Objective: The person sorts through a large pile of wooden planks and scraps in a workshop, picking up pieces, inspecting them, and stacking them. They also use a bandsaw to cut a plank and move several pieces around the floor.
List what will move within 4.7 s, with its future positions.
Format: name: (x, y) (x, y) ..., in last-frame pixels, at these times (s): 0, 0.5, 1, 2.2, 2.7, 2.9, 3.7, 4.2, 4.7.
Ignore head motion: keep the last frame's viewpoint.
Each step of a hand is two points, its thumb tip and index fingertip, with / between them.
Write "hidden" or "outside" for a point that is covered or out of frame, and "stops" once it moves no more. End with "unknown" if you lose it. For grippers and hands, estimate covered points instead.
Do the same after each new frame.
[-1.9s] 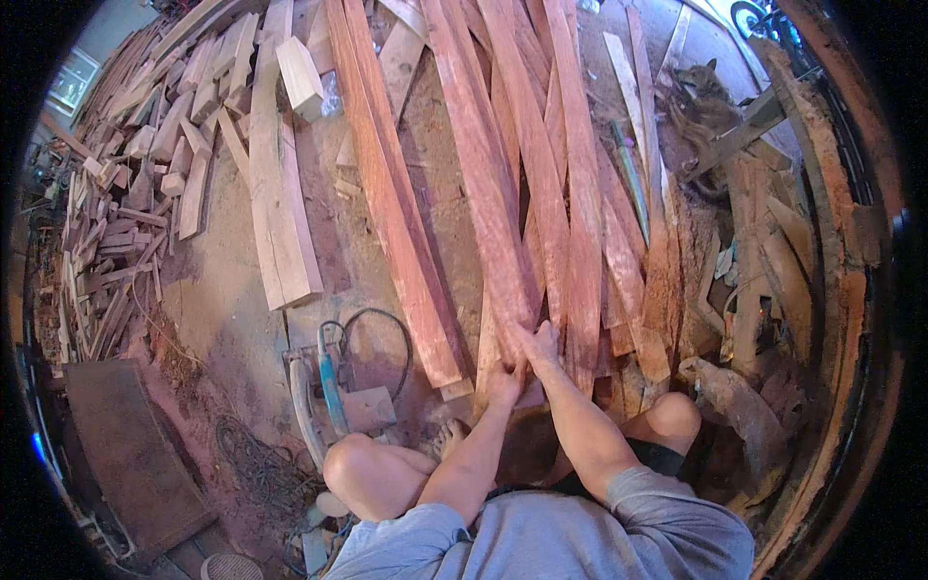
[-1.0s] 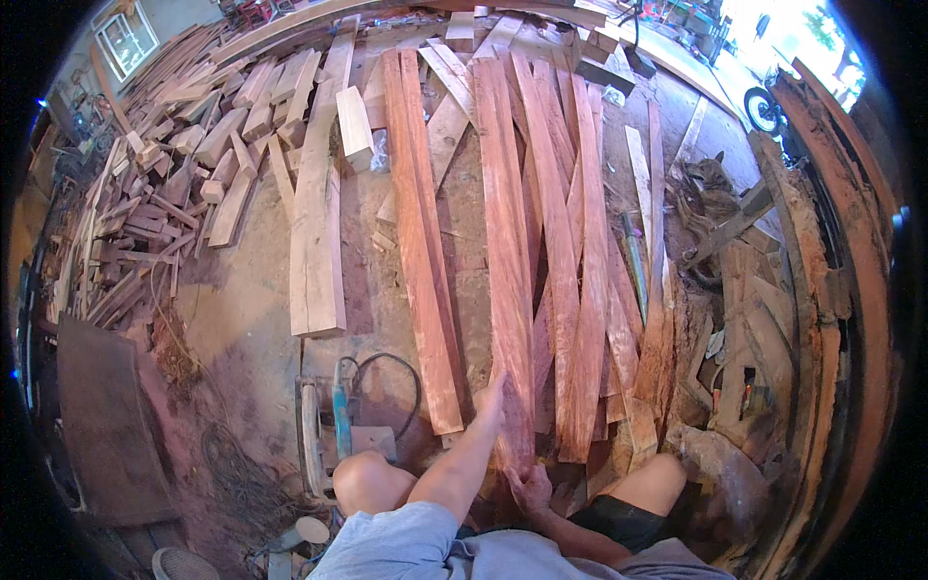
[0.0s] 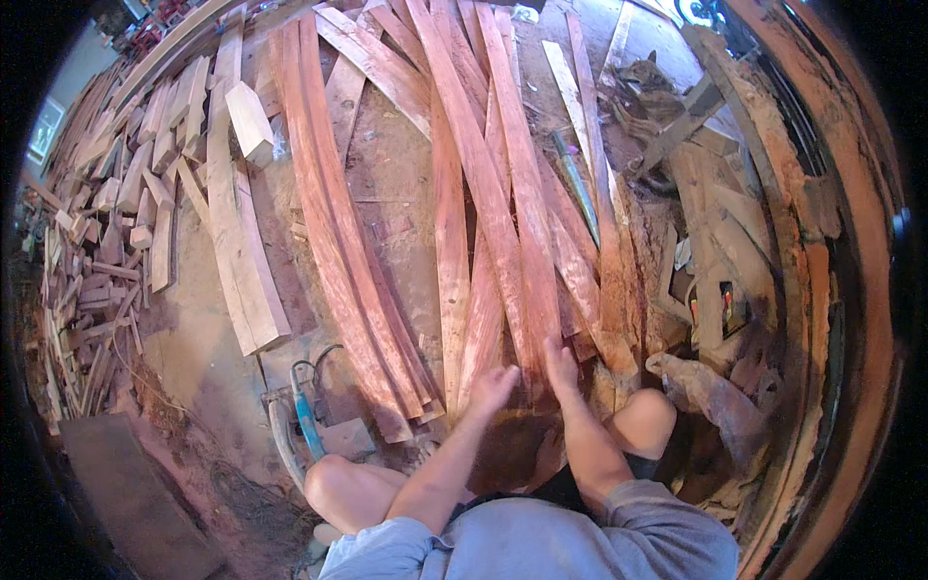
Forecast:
pair of reddish wooden planks: (508, 181) (502, 213) (522, 225) (387, 214) (301, 231) stops
pair of reddish wooden planks: (464, 232) (464, 232) (464, 232) (464, 232) (464, 232) (466, 196) (499, 222) stops
left hand: (508, 364)/(503, 371) (523, 336)/(518, 336) (531, 344)/(546, 344) (425, 315)/(466, 316) (435, 336)/(433, 348) (467, 348)/(461, 359) (489, 308)/(512, 315) (525, 313)/(520, 314) (526, 324)/(525, 317)
right hand: (548, 342)/(561, 349) (517, 421)/(523, 410) (543, 439)/(559, 418) (478, 458)/(498, 426) (476, 374)/(494, 367) (472, 375)/(497, 371) (504, 464)/(527, 460) (508, 458)/(545, 440) (533, 464)/(557, 455)

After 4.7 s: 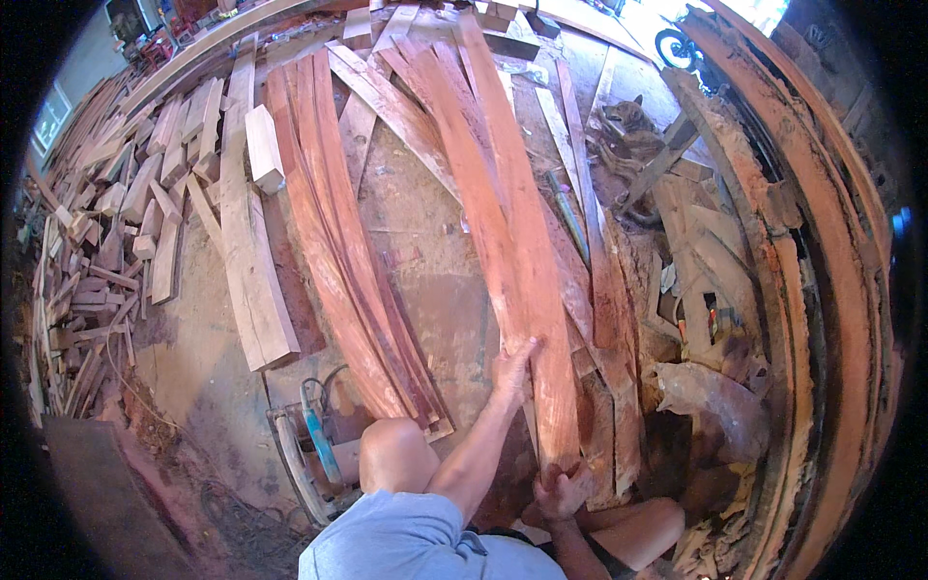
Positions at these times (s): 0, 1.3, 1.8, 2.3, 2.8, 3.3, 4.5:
pair of reddish wooden planks: (513, 239) (371, 254) (371, 254) (371, 254) (371, 254) hidden hidden
reddish plank with white patches: (525, 225) (525, 225) (515, 199) (485, 212) (466, 242) (369, 271) (369, 271)
pair of reddish wooden planks: hidden hidden hidden (529, 204) (529, 204) (529, 204) (513, 235)
left hand: (533, 337)/(530, 333) (466, 368)/(455, 360) (489, 388)/(478, 381) (488, 338)/(483, 345) (490, 326)/(485, 333) (368, 322)/(366, 324) (524, 322)/(523, 331)
right hand: (545, 471)/(566, 463) (604, 353)/(621, 341) (555, 333)/(568, 319) (523, 397)/(545, 368) (511, 460)/(535, 428) (489, 395)/(509, 370) (532, 480)/(555, 455)

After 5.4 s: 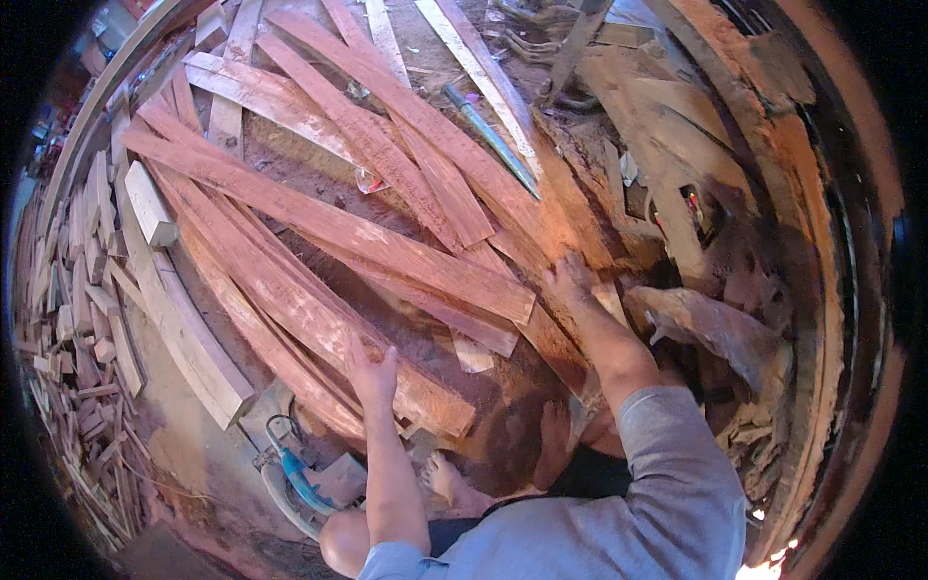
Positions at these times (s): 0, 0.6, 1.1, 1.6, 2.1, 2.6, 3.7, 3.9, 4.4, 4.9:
pair of reddish wooden planks: (341, 232) (341, 232) (341, 232) (341, 232) (341, 232) (357, 234) (353, 266) stops
pair of rough reddish planks: (442, 138) (392, 134) (382, 166) (383, 194) (286, 273) stops
pair of rough reddish planks: (392, 152) (392, 152) (392, 152) (392, 152) (392, 152) (392, 152) (422, 172) (418, 144) (412, 153) (395, 181)
left hand: (388, 350)/(350, 334) (414, 374)/(364, 342) (415, 307)/(381, 305) (449, 299)/(453, 302) (311, 323)/(286, 325) (426, 323)/(398, 299) (443, 339)/(421, 323) (437, 346)/(416, 332) (443, 353)/(424, 339) (476, 253)/(491, 258)
right hand: (544, 275)/(559, 253) (453, 228)/(478, 200) (467, 356)/(489, 308) (506, 452)/(520, 423) (468, 343)/(491, 320) (474, 302)/(498, 285) (521, 311)/(533, 290) (511, 261)/(526, 236) (513, 293)/(530, 262) (533, 385)/(553, 360)

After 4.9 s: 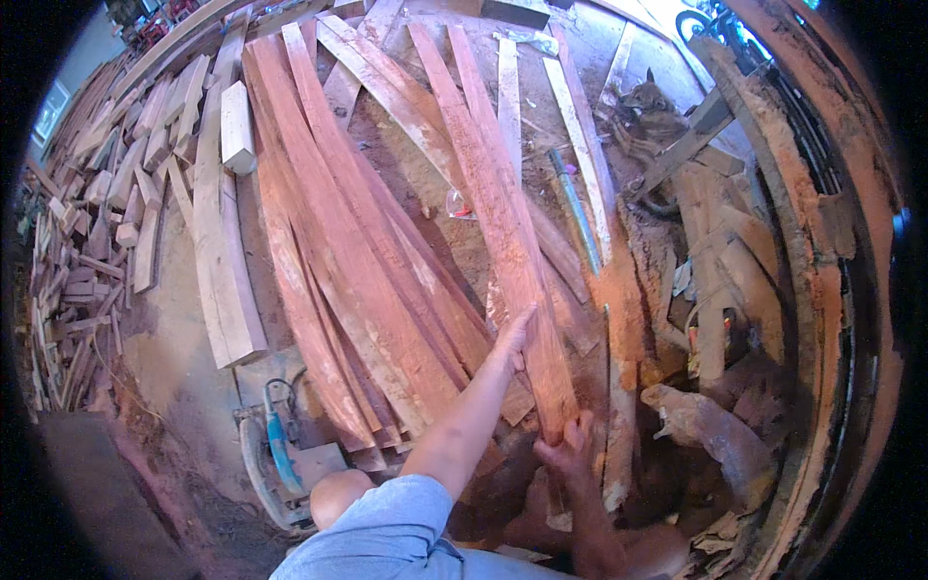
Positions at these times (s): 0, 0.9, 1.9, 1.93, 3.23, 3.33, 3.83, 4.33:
pair of rough reddish planks: (500, 217) (350, 241) (352, 232) (352, 232) (352, 232) (353, 233) (356, 211) (359, 204)
pair of white-streaked planks: (442, 152) (442, 152) (479, 202) (472, 201) (407, 180) stops
left hand: (534, 308)/(542, 318) (401, 289)/(356, 281) (415, 319)/(386, 285) (415, 318)/(386, 285) (416, 305)/(366, 284) (419, 302)/(369, 286) (452, 301)/(409, 275) (378, 480)/(366, 474)
right hand: (542, 443)/(567, 426) (483, 404)/(504, 377) (550, 263)/(568, 268) (547, 266)/(563, 274) (470, 367)/(493, 353) (458, 392)/(481, 377) (479, 399)/(491, 389) (563, 448)/(576, 444)

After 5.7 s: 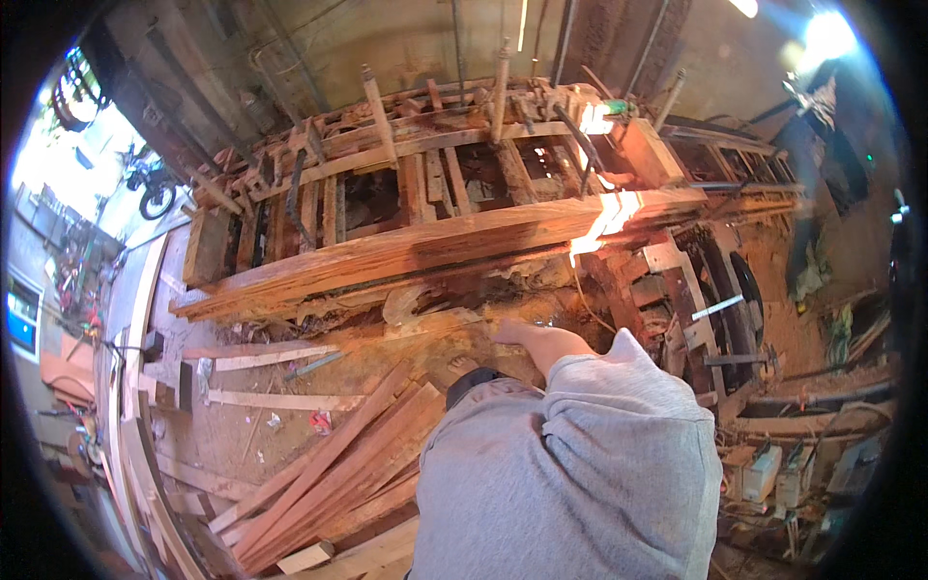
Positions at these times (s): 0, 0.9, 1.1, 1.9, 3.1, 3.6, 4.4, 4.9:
left hand: (425, 501)/(431, 503) (406, 480)/(415, 484) (411, 483)/(419, 487) (481, 497)/(490, 498) (452, 498)/(458, 501) (265, 478)/(270, 481) (171, 432)/(179, 440) (162, 388)/(169, 395)
right hand: (493, 346)/(497, 334) (521, 356)/(529, 351) (528, 350)/(535, 339) (453, 339)/(457, 320) (354, 361)/(356, 354) (206, 393)/(214, 387) (212, 333)/(216, 332) (176, 286)/(179, 287)

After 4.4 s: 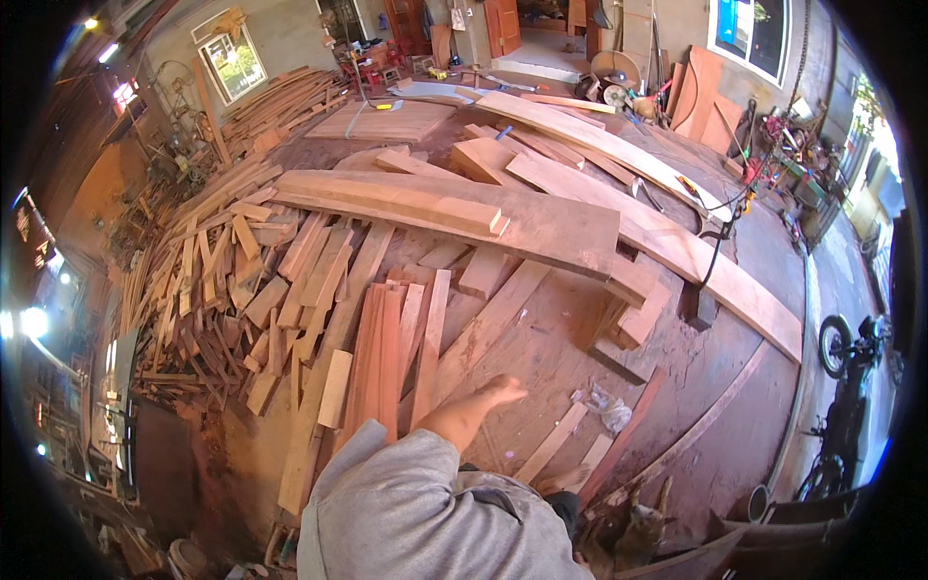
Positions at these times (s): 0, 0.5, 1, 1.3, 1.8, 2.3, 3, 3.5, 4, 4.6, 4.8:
left hand: (524, 396)/(515, 390) (604, 398)/(589, 400) (689, 341)/(678, 341) (747, 310)/(744, 307) (753, 296)/(751, 299) (776, 255)/(776, 254) (780, 251)/(777, 254) (779, 250)/(774, 254) (756, 179)/(752, 182) (738, 172)/(734, 179) (736, 174)/(733, 182)
right hand: (593, 536)/(591, 539) (711, 476)/(707, 478) (740, 449)/(733, 448) (733, 439)/(728, 446) (807, 366)/(804, 379) (815, 308)/(814, 321) (827, 309)/(826, 314) (813, 249)/(814, 254) (791, 222)/(791, 226) (740, 153)/(742, 155) (731, 153)/(732, 155)

